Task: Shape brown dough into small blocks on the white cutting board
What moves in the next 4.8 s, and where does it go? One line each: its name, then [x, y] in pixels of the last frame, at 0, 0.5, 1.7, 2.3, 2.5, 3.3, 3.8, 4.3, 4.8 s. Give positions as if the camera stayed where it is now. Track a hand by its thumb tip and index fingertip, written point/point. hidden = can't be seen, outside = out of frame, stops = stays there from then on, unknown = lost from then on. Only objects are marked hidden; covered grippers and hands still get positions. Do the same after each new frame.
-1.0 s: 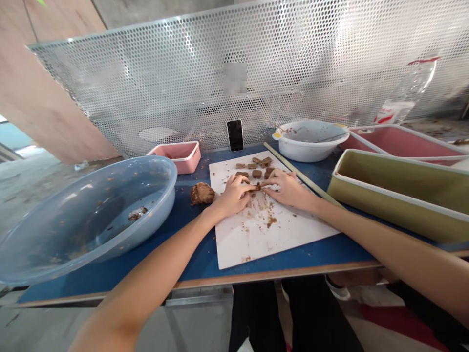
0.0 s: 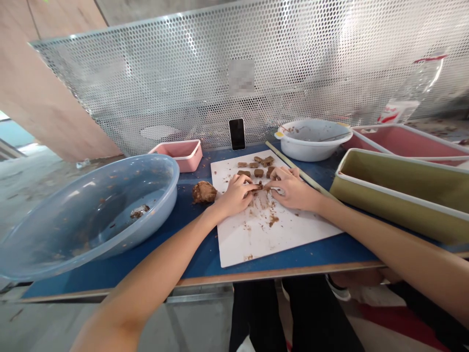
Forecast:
left hand: [251, 192]/[260, 190] [250, 191]/[259, 190] [250, 191]/[260, 186] [250, 192]/[261, 186] [250, 191]/[260, 186] [249, 191]/[257, 188] [249, 190]/[253, 178] [248, 190]/[254, 182] [248, 190]/[258, 189]
right hand: [272, 189]/[266, 192] [272, 189]/[260, 188] [272, 191]/[262, 192] [272, 191]/[262, 192] [272, 191]/[261, 192] [273, 188]/[266, 191] [285, 177]/[274, 174] [371, 151]/[379, 171] [339, 154]/[337, 159]

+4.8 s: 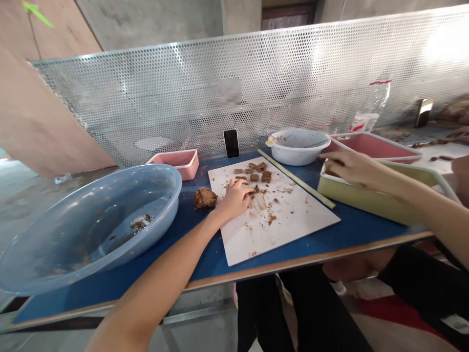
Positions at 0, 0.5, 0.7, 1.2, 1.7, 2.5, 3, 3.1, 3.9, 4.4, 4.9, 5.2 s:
right hand: [322, 158]/[321, 162] [257, 202]/[257, 196] [256, 201]/[258, 199] [254, 203]/[256, 200] [255, 204]/[257, 202] [256, 203]/[256, 198] [260, 184]/[265, 186] [257, 185]/[262, 189] stops

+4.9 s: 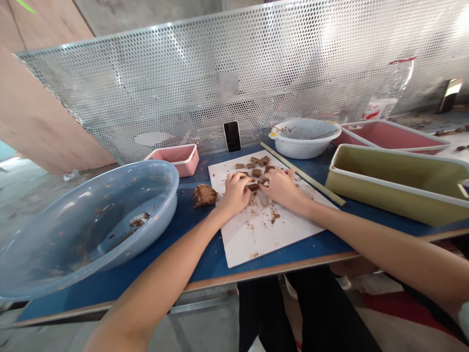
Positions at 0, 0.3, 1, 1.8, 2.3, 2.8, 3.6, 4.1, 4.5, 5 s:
right hand: [260, 182]/[262, 188] [261, 182]/[262, 188] [261, 183]/[263, 188] [267, 187]/[259, 187] [269, 187]/[260, 187] [271, 185]/[267, 188] [270, 187]/[263, 187] [270, 186]/[265, 189] [269, 188]/[262, 190] [273, 185]/[266, 187]

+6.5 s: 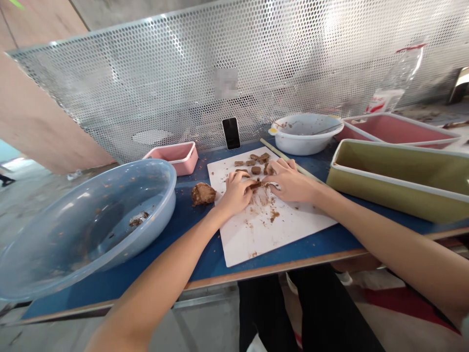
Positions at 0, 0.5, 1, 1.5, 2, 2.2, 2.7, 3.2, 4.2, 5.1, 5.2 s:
left hand: [248, 187]/[258, 185] [246, 187]/[257, 183] [247, 188]/[258, 184] [247, 187]/[257, 184] [247, 187]/[257, 183] [247, 187]/[256, 182] [246, 187]/[256, 183] [245, 187]/[255, 181] [239, 187]/[250, 179] [234, 188]/[247, 175] [235, 187]/[248, 176]
right hand: [270, 184]/[265, 187] [270, 184]/[266, 187] [269, 185]/[263, 187] [270, 185]/[265, 187] [271, 184]/[262, 185] [271, 184]/[263, 188] [271, 184]/[262, 186] [270, 184]/[256, 178] [272, 177]/[262, 171] [268, 179]/[260, 177] [268, 179]/[260, 177]

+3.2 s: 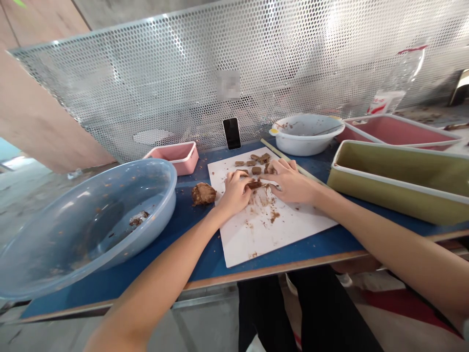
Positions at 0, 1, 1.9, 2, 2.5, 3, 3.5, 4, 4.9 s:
left hand: [246, 187]/[255, 182] [239, 187]/[251, 180] [234, 189]/[247, 175] [235, 188]/[249, 176] [233, 184]/[245, 175] [231, 187]/[241, 174] [249, 187]/[252, 173] [253, 188]/[254, 172] [253, 187]/[254, 172]

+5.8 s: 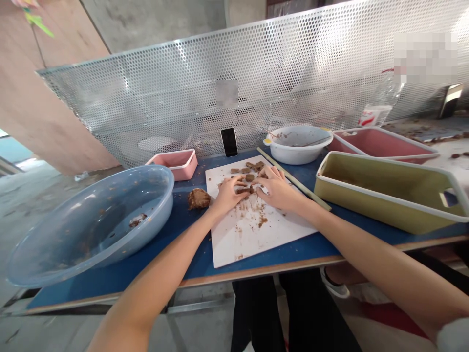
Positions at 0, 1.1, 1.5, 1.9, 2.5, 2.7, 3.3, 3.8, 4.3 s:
left hand: [248, 194]/[248, 177] [243, 185]/[241, 179] [244, 191]/[248, 179] [220, 184]/[222, 184] [228, 189]/[230, 189] [228, 191]/[230, 193] [237, 186]/[237, 187] [253, 187]/[254, 187] [248, 183]/[251, 188]
right hand: [257, 188]/[251, 187] [253, 189]/[247, 186] [247, 191]/[246, 192] [251, 187]/[255, 194] [251, 187]/[251, 189] [257, 175]/[257, 178] [252, 181]/[253, 181] [252, 186]/[247, 185] [252, 183]/[247, 185]

